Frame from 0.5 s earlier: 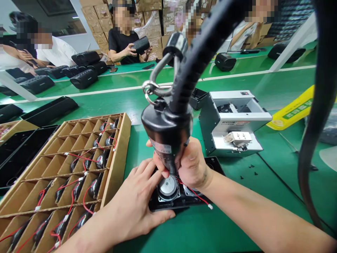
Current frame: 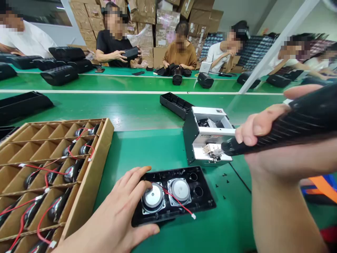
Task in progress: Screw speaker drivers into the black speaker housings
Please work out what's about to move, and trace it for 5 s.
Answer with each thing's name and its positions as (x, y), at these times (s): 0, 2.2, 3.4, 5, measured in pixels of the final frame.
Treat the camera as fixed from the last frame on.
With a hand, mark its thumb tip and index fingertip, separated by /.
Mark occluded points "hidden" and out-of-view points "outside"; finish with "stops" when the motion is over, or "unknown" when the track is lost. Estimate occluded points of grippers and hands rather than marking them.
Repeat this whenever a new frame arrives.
black electric screwdriver: (290, 125) (126, 162) (116, 164) hidden
black speaker housing with two drivers: (174, 195) (165, 203) (163, 202) (170, 195)
left hand: (154, 222)/(150, 192) (155, 225)/(140, 180) (157, 213)/(140, 186) (150, 210)/(139, 180)

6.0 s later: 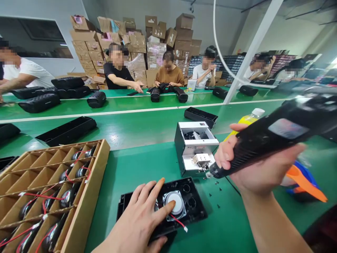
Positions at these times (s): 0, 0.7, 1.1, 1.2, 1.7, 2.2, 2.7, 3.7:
black electric screwdriver: (269, 137) (252, 175) (238, 173) (236, 173) (230, 178) (236, 199) (217, 189) (246, 136)
left hand: (152, 237)/(175, 205) (162, 232)/(176, 205) (162, 233)/(176, 205) (163, 234)/(175, 206) (164, 233)/(176, 205) (165, 236)/(176, 206) (168, 239)/(176, 207) (156, 240)/(172, 205)
right hand: (328, 145)/(232, 128) (293, 185)/(213, 164) (271, 183)/(203, 166) (268, 181)/(202, 165) (259, 188)/(197, 173) (238, 198)/(196, 189) (209, 190)/(181, 185) (298, 131)/(236, 120)

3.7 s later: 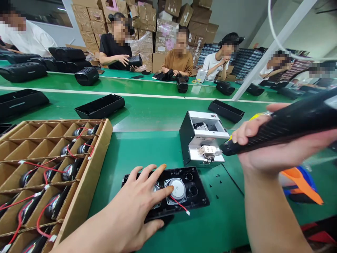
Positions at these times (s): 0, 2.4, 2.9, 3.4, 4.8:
black electric screwdriver: (284, 126) hidden (191, 208) hidden (203, 192)
left hand: (156, 219)/(174, 190) (164, 222)/(172, 192) (163, 223)/(171, 193) (162, 227)/(170, 188) (136, 228)/(153, 201)

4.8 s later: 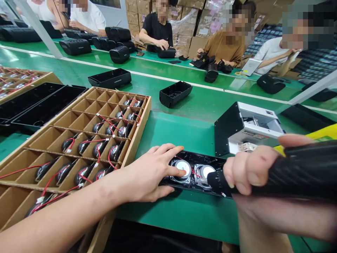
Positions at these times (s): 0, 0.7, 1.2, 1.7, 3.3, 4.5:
black electric screwdriver: (284, 172) (262, 169) (240, 178) outside hidden (202, 151)
black speaker housing with two drivers: (197, 174) (194, 174) (184, 170) (194, 172) (196, 178) (189, 181)
left hand: (170, 189)/(186, 174) (170, 191)/(186, 174) (173, 185)/(189, 179) (160, 181)/(185, 174) (163, 192)/(179, 169) (164, 192)/(176, 174)

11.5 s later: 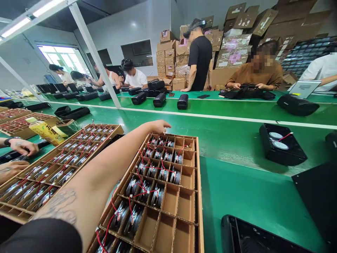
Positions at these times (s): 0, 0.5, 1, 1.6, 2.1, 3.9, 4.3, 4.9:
round speaker driver with red wire: (164, 174) (164, 174) (164, 167) (163, 170) (233, 189) (241, 203) (252, 181) (226, 185)
round speaker driver with red wire: (176, 176) (176, 176) (175, 171) (175, 172) (256, 176) (253, 191) (276, 178) outside
left hand: (172, 133)/(170, 129) (159, 174)/(158, 171) (170, 172)/(170, 162) (168, 164)/(164, 164) (235, 174)/(229, 177) (260, 210)/(253, 195) (289, 198)/(278, 184) (243, 183)/(232, 174)

